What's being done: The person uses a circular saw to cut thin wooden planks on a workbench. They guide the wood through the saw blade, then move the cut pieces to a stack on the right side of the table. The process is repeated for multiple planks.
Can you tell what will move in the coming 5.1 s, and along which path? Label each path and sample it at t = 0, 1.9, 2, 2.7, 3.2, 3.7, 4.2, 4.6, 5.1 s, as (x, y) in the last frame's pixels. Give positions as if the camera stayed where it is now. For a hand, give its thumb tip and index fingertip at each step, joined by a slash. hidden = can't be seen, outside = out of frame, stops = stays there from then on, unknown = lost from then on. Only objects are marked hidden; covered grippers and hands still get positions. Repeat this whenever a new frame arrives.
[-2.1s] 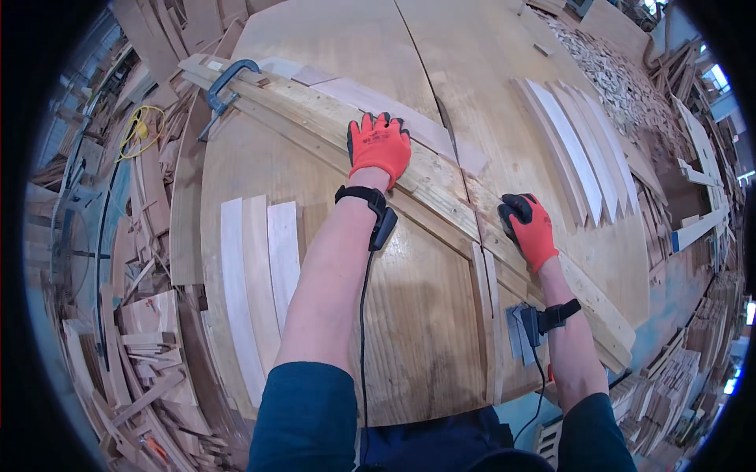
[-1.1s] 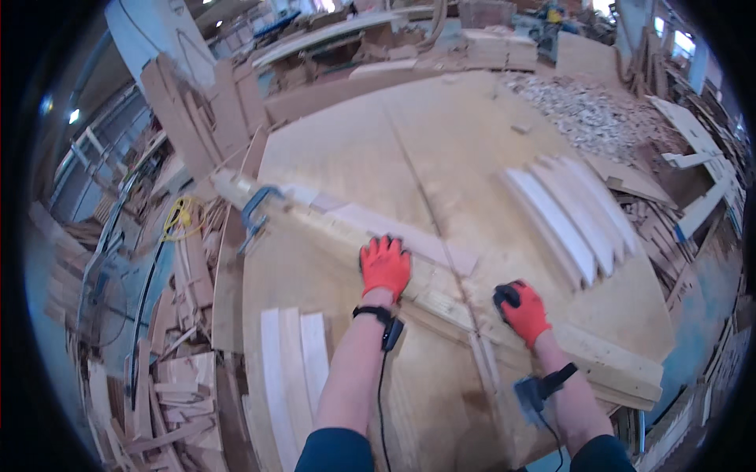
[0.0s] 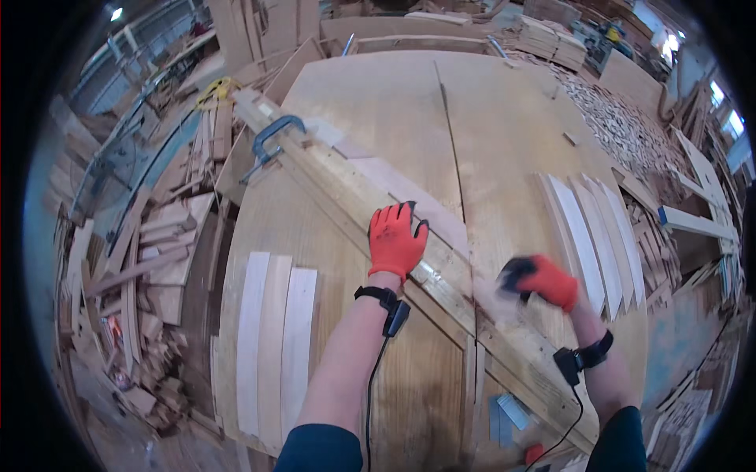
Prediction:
sliding plywood saw table with diagonal fence: (443, 260) (442, 274) (442, 274) (442, 274) (442, 274) (442, 274) (442, 274) (444, 279) (447, 267)
thin pale wooden plank: (416, 198) (616, 244) (616, 243) (608, 241) (613, 254) stops
thin pale wooden plank: (298, 348) (298, 348) (298, 348) (298, 348) (294, 377) (316, 368) (527, 263) (519, 278) (520, 280)
left hand: (422, 225)/(408, 205) (421, 340)/(411, 299) (455, 338)/(447, 298) (575, 308)/(561, 279) (330, 347)/(282, 313) (314, 344)/(301, 338) (416, 278)/(394, 251) (383, 285)/(359, 260) (381, 271)/(367, 242)
right hand: (511, 273)/(510, 272) (607, 263)/(618, 252) (606, 264)/(618, 253) (597, 268)/(611, 255) (565, 306)/(570, 284) (484, 335)/(472, 321) (512, 287)/(540, 246) (518, 294)/(529, 265) (534, 306)/(543, 279)

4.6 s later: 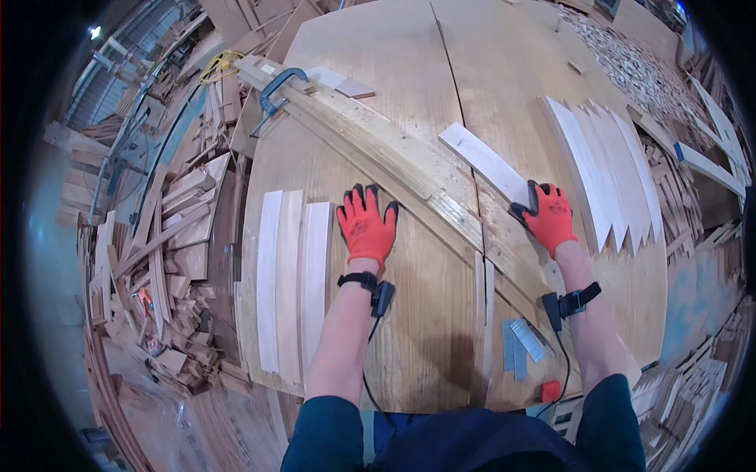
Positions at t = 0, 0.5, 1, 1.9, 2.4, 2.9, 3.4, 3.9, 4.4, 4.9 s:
sliding plywood saw table with diagonal fence: (449, 201) (451, 187) (449, 151) (443, 69) (448, 64) (460, 100) (451, 104) (461, 90) stops
thin pale wooden plank: (520, 192) (520, 196) (511, 149) (487, 55) (493, 54) (523, 93) (530, 84) (538, 81) (555, 76) (499, 55)
small wooden offcut: hidden hidden hidden hidden (450, 73) (450, 73) (450, 73) (452, 98) hidden hidden
left hand: (390, 209)/(366, 187) (387, 196)/(372, 170) (389, 155)/(374, 132) (396, 71)/(383, 60) (396, 76)/(381, 65) (401, 112)/(385, 94) (389, 125)/(372, 110) (473, 87)/(454, 76) (578, 44)/(568, 16) (464, 93)/(452, 73)
right hand: (524, 213)/(533, 185) (541, 227)/(548, 200) (533, 181)/(541, 159) (510, 82)/(516, 71) (505, 84)/(514, 74) (524, 124)/(536, 112) (520, 126)/(529, 115) (555, 151)/(570, 133) (559, 142)/(568, 119) (531, 123)/(534, 100)

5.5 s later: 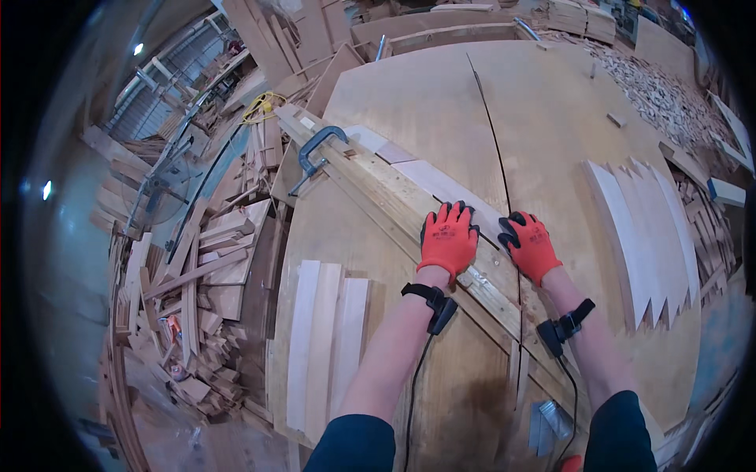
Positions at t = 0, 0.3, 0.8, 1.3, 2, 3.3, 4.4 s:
sliding plywood saw table with diagonal fence: (490, 260) (490, 260) (490, 260) (486, 193) (489, 121) (490, 201) (494, 258)
thin pale wooden plank: (467, 203) (461, 203) (459, 199) (461, 153) (465, 103) (464, 158) (466, 195)
left hand: (472, 230)/(464, 208) (465, 228)/(455, 207) (456, 212)/(447, 195) (458, 156)/(449, 144) (462, 94)/(454, 89) (467, 161)/(453, 151) (377, 364)/(332, 339)
right hand: (506, 240)/(507, 224) (521, 259)/(520, 237) (541, 284)/(544, 263) (553, 240)/(557, 226) (550, 147)/(552, 140) (544, 208)/(554, 195) (487, 233)/(492, 202)

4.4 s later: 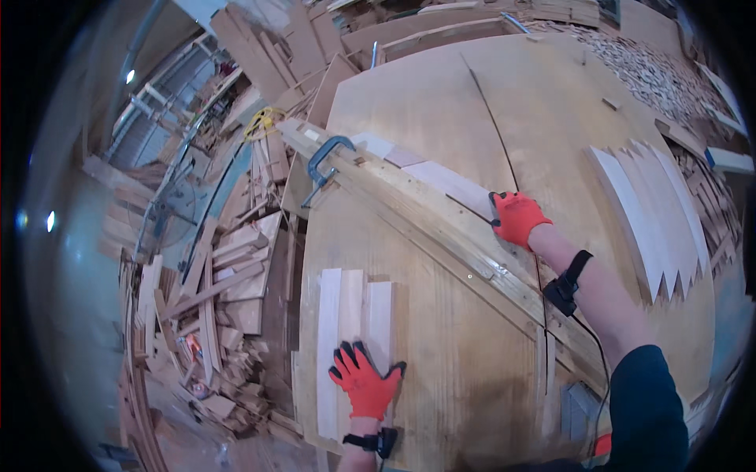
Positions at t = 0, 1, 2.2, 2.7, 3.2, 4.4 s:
thin pale wooden plank: (470, 195) (672, 208) (676, 217) stops
thin pale wooden plank: (379, 348) (354, 355) (572, 256) (571, 259) (566, 259) (564, 257)
left hand: (397, 367)/(351, 345) (354, 366)/(345, 356) (434, 292)/(413, 272) (432, 280)/(412, 261) (433, 269)/(414, 251) (434, 264)/(416, 247)
right hand: (493, 228)/(495, 198) (684, 260)/(684, 239) (567, 276)/(570, 252) (577, 281)/(580, 258) (568, 276)/(575, 256) (560, 270)/(569, 252)

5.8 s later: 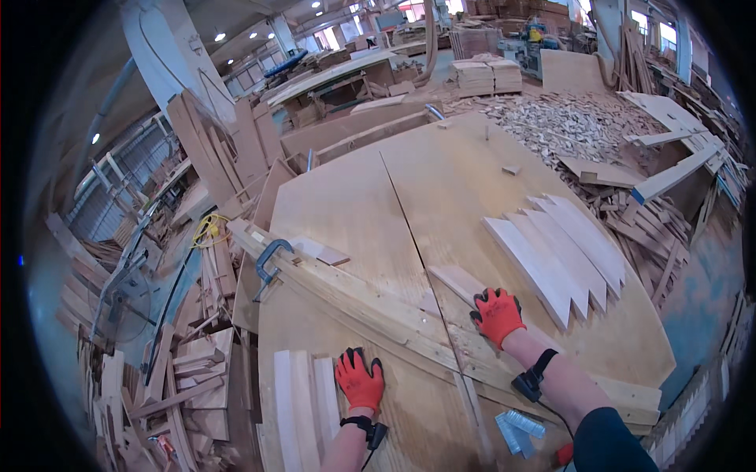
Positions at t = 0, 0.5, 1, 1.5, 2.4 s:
thin pale wooden plank: (490, 307) (497, 313) (514, 321) (430, 302) (399, 286)
small wooden offcut: (430, 304) (435, 299) (590, 256) hidden hidden
left hand: (376, 364)/(355, 351) (446, 315)/(426, 304) (554, 311)/(544, 278) (416, 324)/(405, 303) (392, 296)/(385, 285)
right hand: (478, 320)/(485, 304) (534, 369)/(554, 336) (550, 377)/(567, 339) (496, 341)/(498, 308) (473, 332)/(470, 311)

